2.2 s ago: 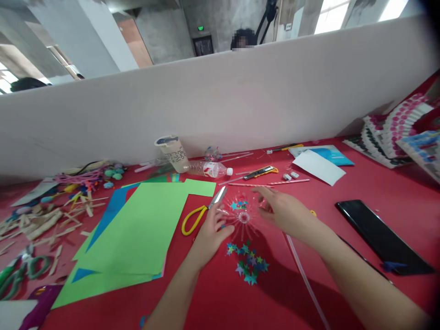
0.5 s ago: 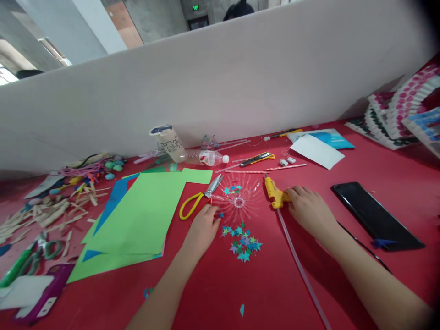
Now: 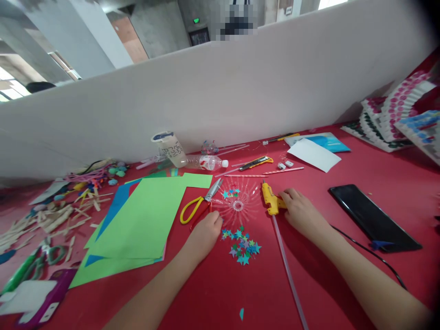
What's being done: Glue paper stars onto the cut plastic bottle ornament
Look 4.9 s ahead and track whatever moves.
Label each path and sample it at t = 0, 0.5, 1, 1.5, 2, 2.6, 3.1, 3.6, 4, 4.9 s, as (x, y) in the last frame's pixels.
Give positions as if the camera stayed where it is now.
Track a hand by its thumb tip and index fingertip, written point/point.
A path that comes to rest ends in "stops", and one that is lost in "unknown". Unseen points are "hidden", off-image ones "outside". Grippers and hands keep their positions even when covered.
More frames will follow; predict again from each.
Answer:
yellow hot glue gun: (271, 200) (272, 200) (273, 200) (273, 200) (272, 199) (276, 194) (291, 206) (285, 222) (295, 208) (291, 218)
blue paper star: hidden hidden hidden hidden hidden (243, 223) (268, 214) (254, 204) (242, 196) (242, 198)
left hand: (218, 225)/(223, 230) (220, 225)/(222, 228) (242, 245)/(249, 233) (235, 247)/(241, 242) (243, 249)/(241, 254) (242, 223)/(241, 223) (268, 214)/(266, 216) (271, 215)/(273, 221) (244, 198)/(243, 207) (238, 202)/(241, 207)
right hand: (290, 209)/(279, 199) (289, 208)/(280, 198) (289, 209)/(279, 198) (290, 209)/(280, 197) (290, 209)/(280, 199) (286, 205)/(280, 197) (273, 213)/(276, 215) (271, 224)/(271, 223) (281, 213)/(276, 219) (275, 224)/(284, 234)

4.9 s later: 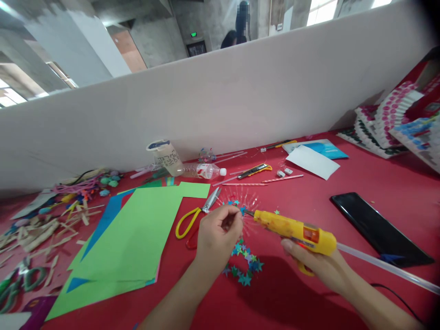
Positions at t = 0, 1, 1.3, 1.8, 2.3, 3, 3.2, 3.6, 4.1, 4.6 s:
yellow hot glue gun: (297, 234) (295, 232) (298, 203) (282, 204) (278, 205) stops
clear cut plastic bottle ornament: (237, 202) (237, 202) (237, 202) (237, 202) (237, 202) (238, 211) (240, 213) stops
blue paper star: (243, 211) (243, 209) (243, 208) (248, 214) (255, 225) (248, 202) (248, 201) (248, 201) stops
left hand: (239, 215)/(242, 221) (240, 216)/(244, 221) (239, 214)/(242, 218) (245, 216)/(247, 225) (252, 228)/(256, 235) (238, 206)/(243, 200) (242, 206)/(244, 202) (238, 206)/(242, 204) (240, 201)/(243, 203) (242, 205)/(243, 203)
right hand: (280, 241)/(290, 251) (277, 241)/(290, 252) (284, 216)/(280, 217) (283, 211)/(294, 221) (259, 224)/(261, 228) (255, 204)/(252, 207) (256, 206)/(252, 208) (255, 205)/(250, 207) (251, 205)/(246, 206) (251, 206)/(247, 208)

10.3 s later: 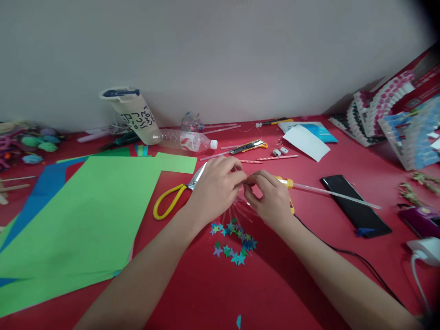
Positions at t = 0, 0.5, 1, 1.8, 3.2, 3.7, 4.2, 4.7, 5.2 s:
clear cut plastic bottle ornament: (241, 197) (240, 198) (240, 198) (240, 197) (231, 192) (234, 189) (233, 191) (238, 189) (242, 189)
left hand: (241, 181)/(244, 183) (238, 182)/(240, 188) (240, 184)/(241, 191) (240, 184)/(242, 187) (226, 161)/(226, 169) (239, 183)/(238, 179) (222, 165)/(223, 160) (230, 171)/(225, 166) (242, 169)/(244, 167)
right hand: (248, 184)/(245, 187) (247, 187)/(245, 190) (248, 188)/(244, 191) (248, 186)/(245, 188) (258, 179)/(254, 180) (245, 184)/(243, 182) (245, 176)/(241, 180) (249, 172)/(245, 173) (251, 173)/(245, 174)

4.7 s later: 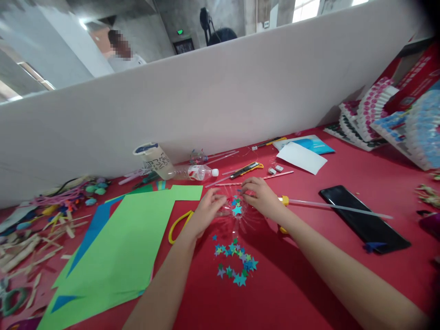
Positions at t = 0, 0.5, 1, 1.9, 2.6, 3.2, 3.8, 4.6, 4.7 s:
clear cut plastic bottle ornament: (236, 211) (238, 211) (236, 211) (236, 211) (231, 190) stops
left hand: (225, 196)/(223, 192) (235, 193)/(236, 191) (233, 198)/(232, 195) (221, 215)/(224, 211) (231, 202)/(230, 192) (232, 203)/(237, 195) (233, 207)/(230, 206) (235, 205)/(233, 198) (235, 204)/(232, 197)
right hand: (244, 195)/(241, 196) (246, 195)/(241, 197) (243, 198)/(245, 199) (249, 200)/(246, 201) (259, 180)/(257, 177) (286, 186)/(274, 188) (256, 198)/(256, 202) (253, 192)/(243, 183) (251, 195)/(242, 186)

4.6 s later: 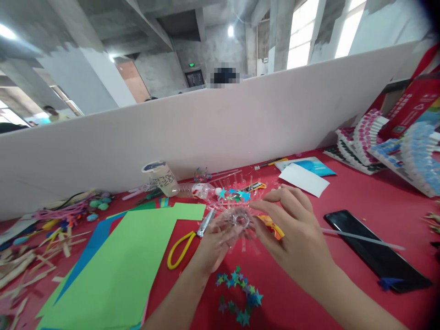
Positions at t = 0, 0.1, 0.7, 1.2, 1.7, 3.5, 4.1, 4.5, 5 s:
clear cut plastic bottle ornament: (239, 214) (237, 213) (237, 216) (238, 218) (239, 219) (231, 222) (232, 218) stops
left hand: (241, 228)/(239, 221) (241, 228)/(238, 220) (242, 228)/(243, 212) (245, 229)/(241, 213) (243, 231)/(237, 218) (236, 229)/(230, 214) (230, 221)/(230, 206) (230, 220)/(233, 205) (227, 219)/(232, 203)
right hand: (260, 217)/(250, 208) (257, 220)/(249, 210) (255, 220)/(252, 219) (254, 220)/(255, 226) (255, 220)/(257, 217) (261, 228)/(262, 226) (255, 223)/(258, 226) (255, 219)/(259, 225) (255, 221)/(260, 215)

